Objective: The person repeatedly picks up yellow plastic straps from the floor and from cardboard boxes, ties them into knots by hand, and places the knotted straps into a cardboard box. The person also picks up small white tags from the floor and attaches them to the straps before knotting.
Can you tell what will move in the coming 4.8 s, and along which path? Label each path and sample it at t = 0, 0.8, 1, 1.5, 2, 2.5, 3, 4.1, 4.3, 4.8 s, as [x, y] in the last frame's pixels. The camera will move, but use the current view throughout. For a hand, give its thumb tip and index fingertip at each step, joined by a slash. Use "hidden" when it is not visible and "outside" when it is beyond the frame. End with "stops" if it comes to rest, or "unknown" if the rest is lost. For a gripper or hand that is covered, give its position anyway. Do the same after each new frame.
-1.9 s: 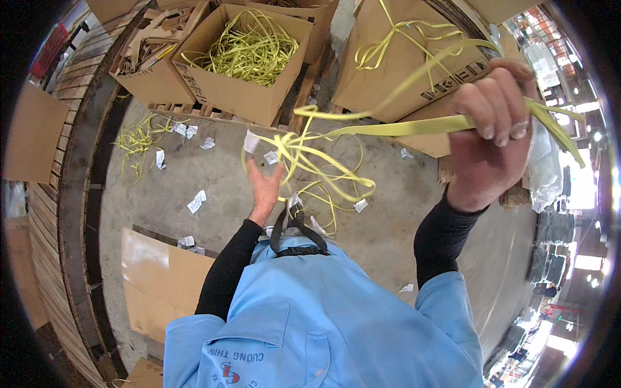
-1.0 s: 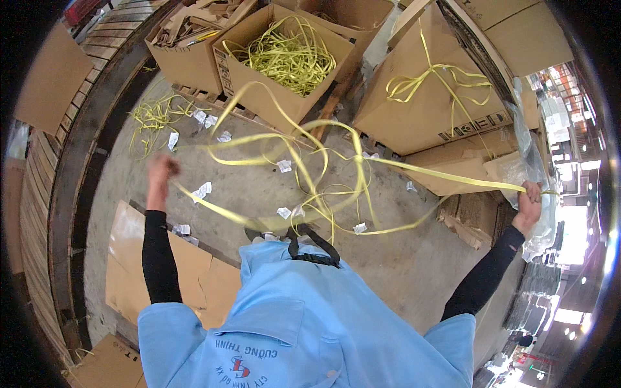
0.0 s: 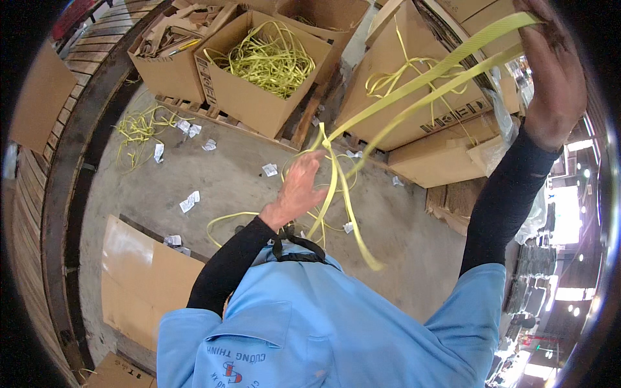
long knotted yellow plastic strap: [330, 145] [300, 119] [293, 119] [192, 151] [251, 169] [249, 174] [238, 139] [275, 251] [274, 255] [274, 261]
left hand: [329, 191]/[320, 159] [106, 177]/[119, 156] [96, 188]/[110, 167] [126, 177]/[157, 141] [200, 183]/[220, 154] [256, 176]/[252, 161] [237, 150]/[236, 133] [273, 258]/[273, 252] [275, 264]/[273, 256] [275, 266]/[272, 266]
right hand: [521, 11]/[516, 3] [410, 79]/[379, 79] [410, 86]/[380, 86] [303, 221]/[291, 207] [270, 176]/[268, 148] [263, 175]/[248, 156] [250, 151]/[247, 136] [292, 259]/[292, 253] [289, 260]/[294, 253] [287, 270]/[286, 262]

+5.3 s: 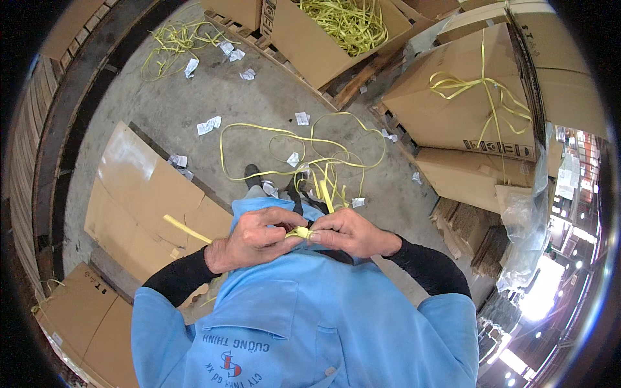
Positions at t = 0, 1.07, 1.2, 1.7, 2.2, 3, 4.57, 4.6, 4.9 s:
long knotted yellow plastic strap: [302, 232] [298, 225] [295, 222] [298, 232] [299, 234] [295, 237] [333, 99] [329, 98] [299, 107]
left hand: [299, 241]/[272, 240] [295, 228]/[292, 227] [294, 225]/[293, 224] [299, 239]/[299, 232] [297, 240]/[293, 241] [296, 244]/[284, 244] [328, 106]/[331, 95] [323, 102]/[326, 92] [290, 117]/[289, 111]
right hand: [312, 239]/[312, 244] [308, 233]/[314, 226] [308, 232]/[312, 225] [315, 247]/[316, 239] [315, 247]/[316, 240] [311, 251]/[311, 242] [344, 105]/[322, 94] [354, 97]/[334, 89] [511, 152]/[524, 136]

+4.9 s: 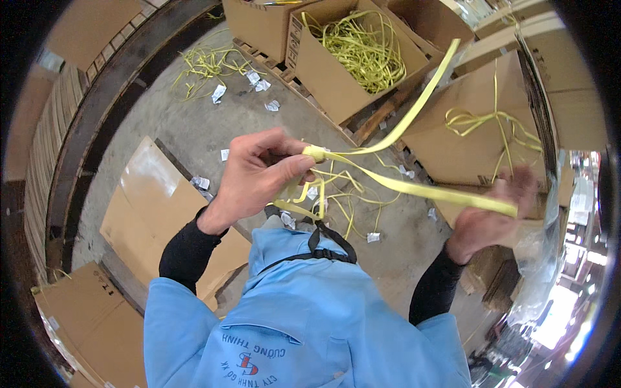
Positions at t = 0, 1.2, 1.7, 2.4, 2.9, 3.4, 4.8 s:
long knotted yellow plastic strap: [315, 154] [312, 269] [309, 268] [306, 270] [310, 261] [313, 254] [309, 232]
left hand: [307, 163]/[307, 157] [309, 279]/[277, 279] [305, 275]/[295, 276] [303, 275]/[300, 273] [309, 269]/[304, 266] [313, 262]/[309, 262] [317, 238]/[308, 232]
right hand: [511, 190]/[525, 173] [329, 281]/[328, 274] [327, 279]/[324, 270] [320, 285]/[319, 278] [332, 275]/[328, 267] [335, 269]/[336, 263] [321, 250]/[321, 240]

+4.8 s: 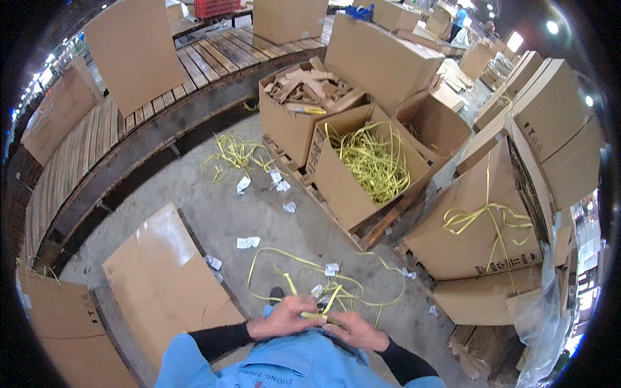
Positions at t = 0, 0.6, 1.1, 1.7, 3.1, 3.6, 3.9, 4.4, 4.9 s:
long knotted yellow plastic strap: [316, 314] [332, 303] [350, 305] [359, 297] [398, 291] [371, 281] [361, 277] [361, 327] [334, 328]
left hand: [323, 319]/[316, 314] [327, 301]/[323, 302] [340, 309]/[336, 316] [316, 277]/[315, 290] unknown
right hand: [325, 329]/[325, 322] [343, 312]/[341, 304] [360, 316]/[356, 306] [381, 313]/[377, 308] [516, 190]/[520, 178] unknown

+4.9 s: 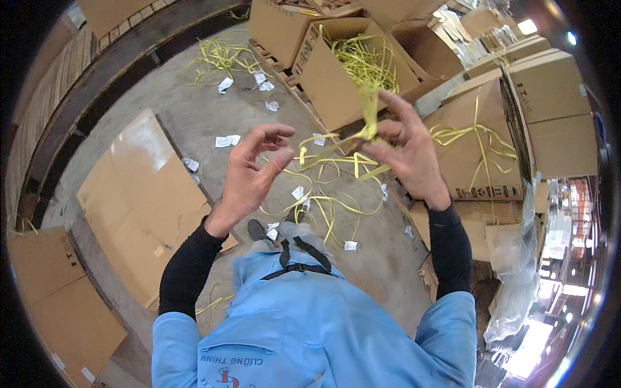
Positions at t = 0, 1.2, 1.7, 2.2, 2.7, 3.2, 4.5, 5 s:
long knotted yellow plastic strap: [349, 155] [282, 233] [286, 258] [295, 286] [297, 292] [302, 294] [300, 289] [297, 293]
left hand: [290, 157]/[288, 132] [231, 244]/[218, 207] [277, 267]/[273, 261] [294, 297]/[289, 296] [302, 300]/[292, 306] stops
right hand: [369, 148]/[378, 95] [295, 241]/[283, 228] [298, 262]/[286, 249] [307, 286]/[300, 282] [311, 291]/[306, 290] stops

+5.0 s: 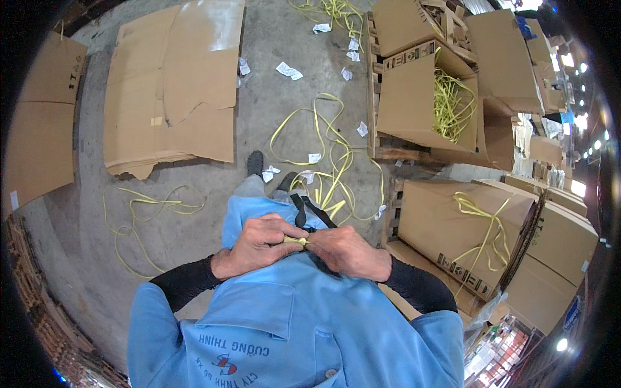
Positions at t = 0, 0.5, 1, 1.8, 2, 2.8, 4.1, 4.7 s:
long knotted yellow plastic strap: [300, 241] [298, 233] [309, 216] [306, 197] [312, 196] [324, 202] [315, 186] [314, 193]
left hand: [300, 251]/[290, 248] [303, 241]/[299, 234] [314, 225]/[315, 211] [305, 198]/[304, 192] [304, 209]/[304, 200] [310, 220]/[280, 213] [313, 183]/[305, 179] [311, 196]/[299, 197]
right hand: [312, 251]/[304, 241] [311, 246]/[309, 241] [317, 232]/[319, 233] [318, 204]/[316, 209] [324, 199]/[313, 199] [331, 200]/[328, 191] [311, 203]/[327, 195] [338, 184]/[328, 176]

